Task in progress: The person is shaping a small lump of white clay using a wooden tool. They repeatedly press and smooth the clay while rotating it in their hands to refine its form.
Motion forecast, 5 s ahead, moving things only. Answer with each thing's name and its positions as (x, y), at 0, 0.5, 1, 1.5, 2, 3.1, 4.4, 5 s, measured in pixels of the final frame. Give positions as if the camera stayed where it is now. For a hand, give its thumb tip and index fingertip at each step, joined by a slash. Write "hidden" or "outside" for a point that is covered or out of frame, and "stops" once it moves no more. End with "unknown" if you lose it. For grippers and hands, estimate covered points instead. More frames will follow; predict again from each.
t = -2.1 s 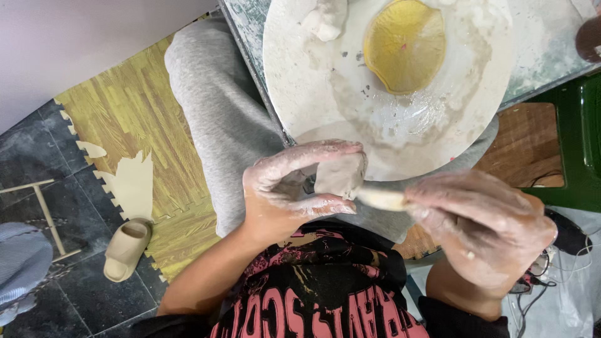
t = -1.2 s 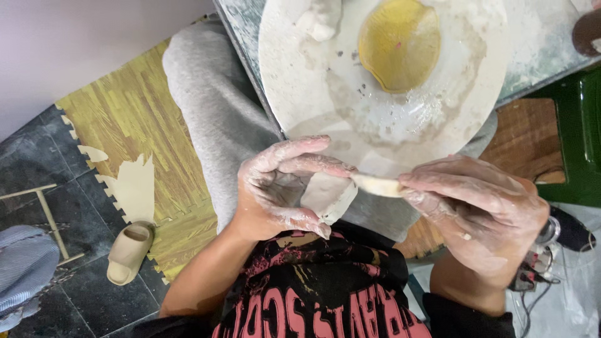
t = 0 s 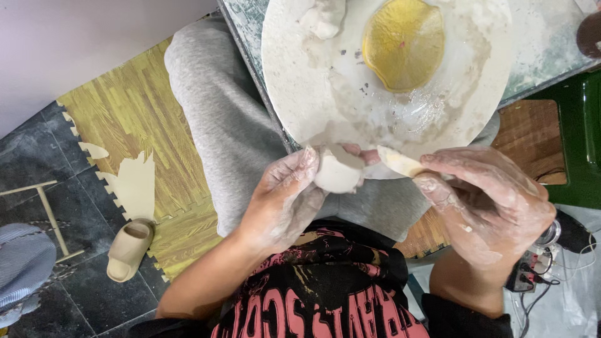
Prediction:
small flattened piece of white clay: (338, 170) (345, 171) (351, 172) (358, 175) (352, 180) (348, 206) (345, 185) (347, 183)
wooden modeling tool: (406, 164) (388, 201) (408, 187) (420, 185) (380, 205) (397, 201) (415, 184) (388, 197)
left hand: (311, 155)/(350, 154) (332, 150)/(363, 139) (322, 151)/(351, 135) (340, 166)/(358, 152) (334, 181)/(366, 138) (338, 206)/(368, 176) (347, 212)/(346, 170) (347, 206)/(355, 163)
right hand: (419, 179)/(442, 164) (398, 207)/(410, 193) (422, 192)/(440, 178) (422, 189)/(446, 181) (403, 213)/(403, 202) (438, 235)/(419, 206) (436, 193)/(451, 180) (405, 203)/(412, 189)

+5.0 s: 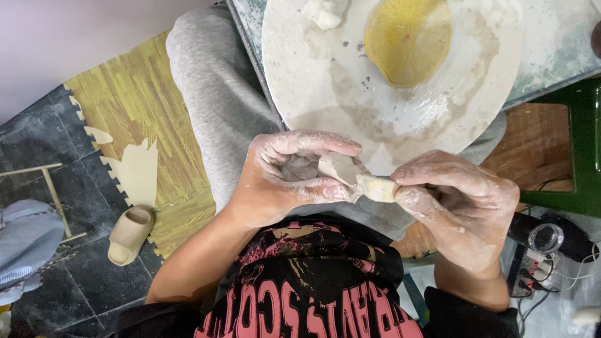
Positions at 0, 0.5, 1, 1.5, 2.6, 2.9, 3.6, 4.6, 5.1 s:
small flattened piece of white clay: (343, 174) (338, 175) (337, 174) (344, 171) (345, 161) (339, 171) (342, 168) (340, 203) (337, 194)
wooden modeling tool: (385, 190) (405, 201) (405, 189) (417, 180) (388, 194) (395, 177) (396, 176) (390, 217) (394, 211)
left hand: (342, 197)/(352, 153) (335, 195)/(344, 147) (335, 195)/(334, 151) (343, 185)/(338, 152) (331, 161)/(342, 122) (330, 168)/(342, 129) (328, 167)/(336, 137) (336, 203)/(361, 173) (327, 198)/(355, 166)
right hand: (402, 197)/(410, 182) (419, 203)/(429, 190) (425, 195)/(432, 180) (427, 181)/(436, 162) (408, 198)/(419, 188) (418, 181)/(434, 172) (431, 180)/(436, 172) (416, 217)/(420, 192) (413, 208)/(416, 187)

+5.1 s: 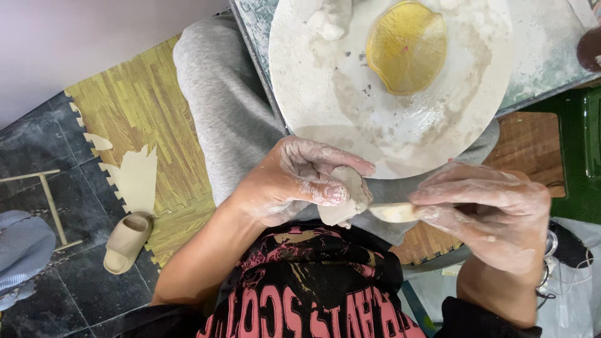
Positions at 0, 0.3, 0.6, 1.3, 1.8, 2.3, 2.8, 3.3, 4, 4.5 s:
small flattened piece of white clay: (345, 195) (346, 185) (346, 177) (343, 179) (338, 159) (323, 152) (323, 148) (332, 154) (347, 157) (350, 177)
wooden modeling tool: (400, 212) (387, 196) (384, 206) (404, 183) (422, 186) (371, 172) (399, 183) (376, 172) (391, 179) (389, 190)
left hand: (335, 199)/(362, 168) (345, 189)/(363, 155) (339, 185)/(357, 147) (333, 174)/(359, 149) (332, 166)/(347, 126) (343, 182)/(343, 129) (342, 178)/(337, 127) (354, 187)/(351, 135) (349, 194)/(368, 128) (346, 212)/(374, 154)
right hand: (419, 210)/(422, 189) (413, 202)/(410, 182) (413, 210)/(410, 191) (422, 184)/(438, 167) (421, 219)/(447, 159) (387, 196)/(394, 161) (399, 206)/(422, 174) (389, 196)/(403, 173) (414, 203)/(426, 175) (421, 201)/(432, 174)

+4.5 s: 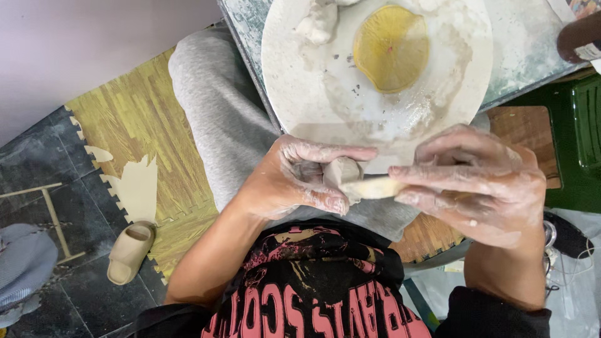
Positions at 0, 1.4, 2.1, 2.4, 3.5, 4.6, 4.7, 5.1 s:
small flattened piece of white clay: (343, 177) (338, 150) (342, 148) (342, 144) (344, 126) (351, 138) stops
wooden modeling tool: (379, 188) (376, 164) (387, 161) (390, 162) (376, 166) (384, 162) (399, 163) (383, 172)
left hand: (340, 210)/(365, 154) (336, 151)/(345, 120) (340, 154)/(343, 120) (340, 153)/(341, 119) (335, 136)/(353, 99) (337, 136)/(369, 109) (336, 134)/(372, 114) (334, 131)/(374, 109)
right hand: (411, 197)/(418, 170) (389, 173)/(394, 156) (399, 174)/(410, 161) (400, 175)/(413, 159) (392, 181)/(398, 164) (403, 172)/(414, 153) (411, 174)/(426, 152) (401, 180)/(409, 163)

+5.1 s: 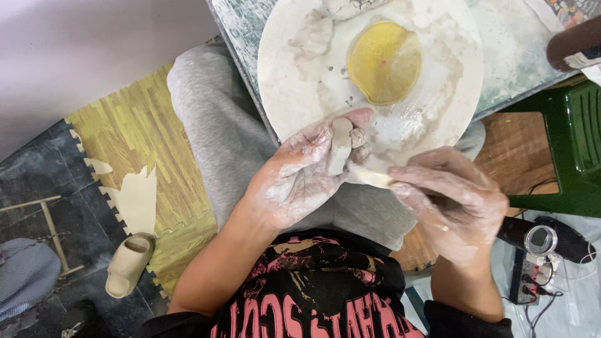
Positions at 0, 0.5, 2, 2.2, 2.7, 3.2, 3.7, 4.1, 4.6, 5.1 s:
small flattened piece of white clay: (341, 146) (342, 141) (343, 135) (346, 132) (338, 142) (354, 165) (359, 173) (363, 189) (361, 184) (350, 133)
wooden modeling tool: (376, 177) (384, 170) (386, 152) (401, 148) (386, 158) (388, 183) (423, 170) (417, 181) (402, 202) (447, 144)
left hand: (325, 139)/(364, 116) (326, 153)/(352, 115) (335, 135)/(336, 106) (335, 134)/(337, 108) (326, 137)/(337, 108) (348, 154)/(370, 133) (348, 179)/(365, 133) (354, 204)/(373, 142) (347, 196)/(357, 160) (334, 117)/(372, 127)
right hand: (394, 184)/(400, 168) (401, 178)/(410, 158) (403, 167)/(413, 150) (415, 160)/(426, 147) (406, 171)/(418, 159) (423, 187)/(431, 176) (452, 179)/(460, 168) (447, 190)/(452, 175) (440, 201)/(442, 183) (436, 174)/(458, 130)

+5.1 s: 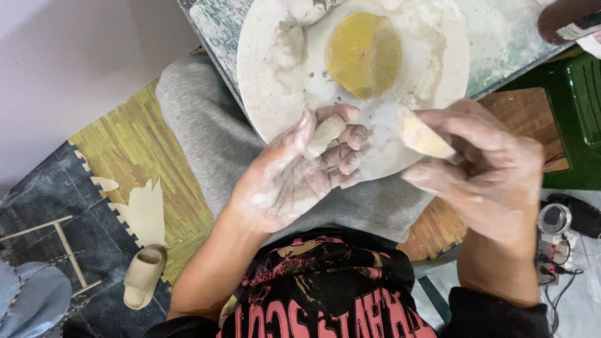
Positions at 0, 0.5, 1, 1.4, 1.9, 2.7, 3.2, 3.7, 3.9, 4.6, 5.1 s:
small flattened piece of white clay: (325, 135) (320, 138) (307, 123) (305, 119) (283, 76) (293, 63) (335, 89) (340, 101) (337, 102) (317, 114) (312, 118)
wooden modeling tool: (426, 138) (388, 167) (382, 157) (407, 143) (407, 104) (416, 113) (367, 124) (385, 124) (418, 89) (364, 121) (354, 161)
left hand: (304, 121)/(349, 127) (340, 178)/(351, 129) (317, 160)/(338, 101) (279, 99)/(333, 98) (305, 85)/(322, 56) (298, 56)/(305, 27) (314, 82)/(325, 68) (312, 109)/(330, 80) (311, 109)/(336, 81) (318, 131)/(314, 92) (306, 135)/(307, 97)
right hand: (419, 169)/(436, 122) (364, 184)/(372, 137) (378, 154)/(394, 128) (393, 129)/(402, 110) (413, 105)/(405, 83) (417, 126)/(427, 106) (386, 132)/(395, 119) (409, 125)/(424, 102) (418, 119)/(431, 81) (375, 156)/(388, 125) (374, 191)/(379, 174)

